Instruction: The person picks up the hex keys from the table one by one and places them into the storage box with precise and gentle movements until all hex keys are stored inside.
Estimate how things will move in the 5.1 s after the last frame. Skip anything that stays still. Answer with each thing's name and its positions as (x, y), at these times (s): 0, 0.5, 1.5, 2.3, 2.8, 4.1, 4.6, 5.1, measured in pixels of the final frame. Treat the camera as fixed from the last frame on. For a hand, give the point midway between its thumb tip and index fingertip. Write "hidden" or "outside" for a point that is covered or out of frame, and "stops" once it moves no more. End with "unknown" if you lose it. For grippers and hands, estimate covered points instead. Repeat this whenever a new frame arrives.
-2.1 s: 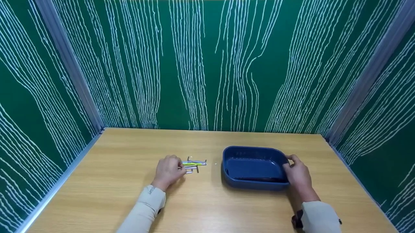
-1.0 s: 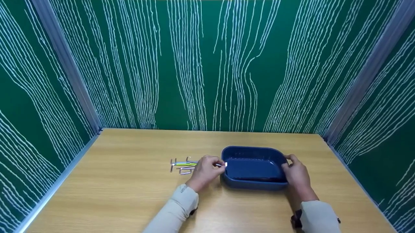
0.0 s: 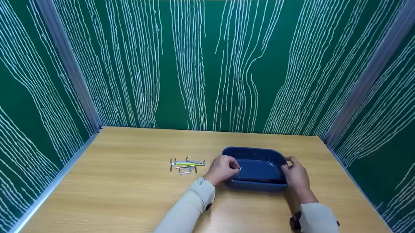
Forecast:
small silver hex key: (239, 169) hidden hidden (237, 176) (233, 175) stops
left hand: (248, 168) (246, 170) (247, 171) (246, 170) (247, 167) (192, 158) (182, 161) (180, 163)

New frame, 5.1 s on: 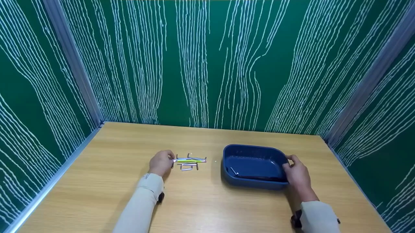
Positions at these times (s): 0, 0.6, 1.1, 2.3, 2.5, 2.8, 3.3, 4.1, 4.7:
silver hex key: (180, 160) (181, 159) (181, 160) (184, 152) (186, 152) (192, 153) (202, 151) (228, 153) (245, 165)
left hand: (182, 159) (182, 160) (181, 160) (187, 151) (190, 151) (195, 152) (204, 150) (230, 150) (247, 161)

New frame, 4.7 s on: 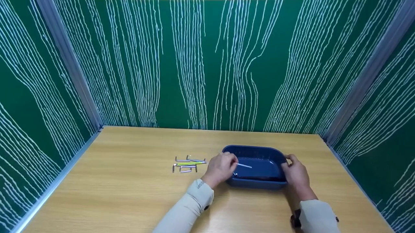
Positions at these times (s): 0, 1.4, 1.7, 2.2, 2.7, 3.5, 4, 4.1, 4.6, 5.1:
silver hex key: (243, 166) (243, 176) (241, 178) hidden hidden hidden hidden hidden hidden hidden
left hand: (246, 162) (246, 171) (246, 172) (246, 172) (246, 172) (247, 171) (249, 168) (248, 166) (232, 157) (213, 163)

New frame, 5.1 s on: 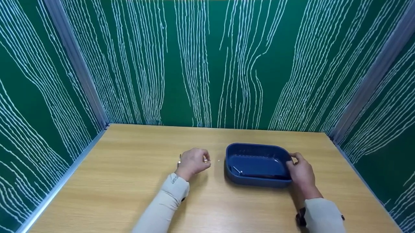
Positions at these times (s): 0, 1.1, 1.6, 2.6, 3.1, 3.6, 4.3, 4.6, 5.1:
silver hex key: hidden hidden hidden hidden (205, 151) (221, 152) (235, 161) (235, 163) (232, 165)
left hand: (217, 161) (209, 167) (208, 164) (204, 159) (211, 153) (226, 154) (242, 168) stops

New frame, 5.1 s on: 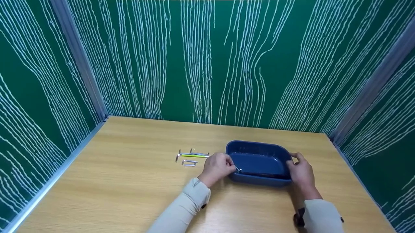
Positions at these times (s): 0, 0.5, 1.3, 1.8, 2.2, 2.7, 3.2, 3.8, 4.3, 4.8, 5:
left hand: (242, 166) (241, 165) (226, 154) (202, 150) (191, 150) (187, 153) (187, 151) (187, 153) (184, 156) stops

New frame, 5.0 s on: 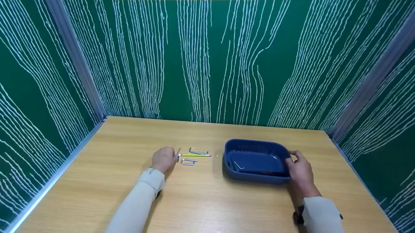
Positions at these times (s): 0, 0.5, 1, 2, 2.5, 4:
silver hex key: (178, 151) (178, 151) (180, 147) (191, 148) (212, 153) (239, 167)
left hand: (184, 156) (182, 156) (183, 149) (193, 149) (213, 151) (244, 161)

